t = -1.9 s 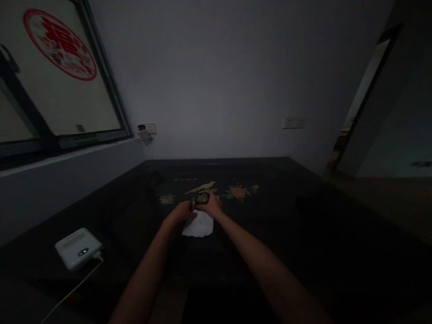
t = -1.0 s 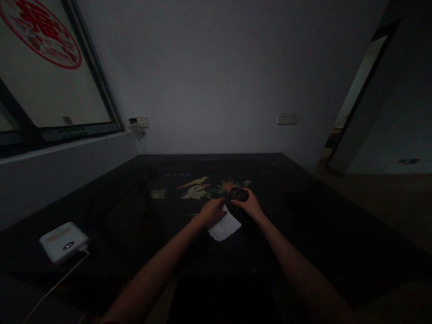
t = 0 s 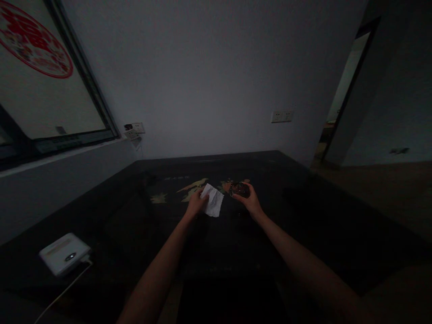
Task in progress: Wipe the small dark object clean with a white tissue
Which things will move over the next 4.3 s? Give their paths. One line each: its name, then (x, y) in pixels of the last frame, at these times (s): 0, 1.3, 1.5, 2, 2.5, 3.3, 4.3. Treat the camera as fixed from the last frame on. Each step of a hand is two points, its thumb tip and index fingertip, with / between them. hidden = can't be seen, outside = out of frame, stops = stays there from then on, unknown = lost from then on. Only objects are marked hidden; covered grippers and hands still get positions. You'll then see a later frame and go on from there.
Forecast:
small dark object: (241, 190) (237, 194) (238, 196) (236, 199) (238, 201) (237, 201) (235, 198)
white tissue: (212, 200) (228, 194) (228, 195) (222, 196) (230, 202) (229, 202) (236, 205)
left hand: (208, 196)/(209, 192) (226, 212)/(234, 197) (227, 209)/(234, 199) (224, 198)/(227, 192) (229, 209)/(235, 201) (228, 211)/(236, 199) (241, 212)/(245, 204)
right hand: (233, 196)/(241, 184) (240, 191)/(239, 185) (240, 190)/(238, 184) (241, 189)/(234, 186) (245, 186)/(234, 188) (242, 188)/(234, 188) (245, 186)/(232, 192)

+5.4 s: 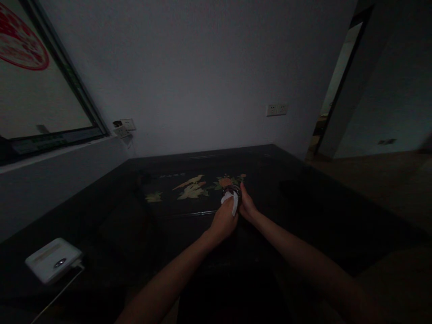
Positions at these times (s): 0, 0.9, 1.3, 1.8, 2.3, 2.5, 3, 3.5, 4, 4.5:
left hand: (235, 212)/(242, 197) (237, 210)/(242, 201) (233, 214)/(238, 205) (235, 214)/(239, 211) (235, 207)/(238, 201) (236, 205)/(235, 202) (232, 208)/(232, 201) (228, 213)/(233, 207) (230, 215)/(240, 204) (232, 213)/(238, 207)
right hand: (240, 182)/(231, 187) (239, 182)/(230, 188) (237, 184)/(232, 189) (236, 184)/(231, 190) (238, 183)/(226, 187) (236, 184)/(224, 191) (232, 186)/(227, 188) (232, 187)/(232, 186) (236, 183)/(233, 185) (235, 185)/(232, 187)

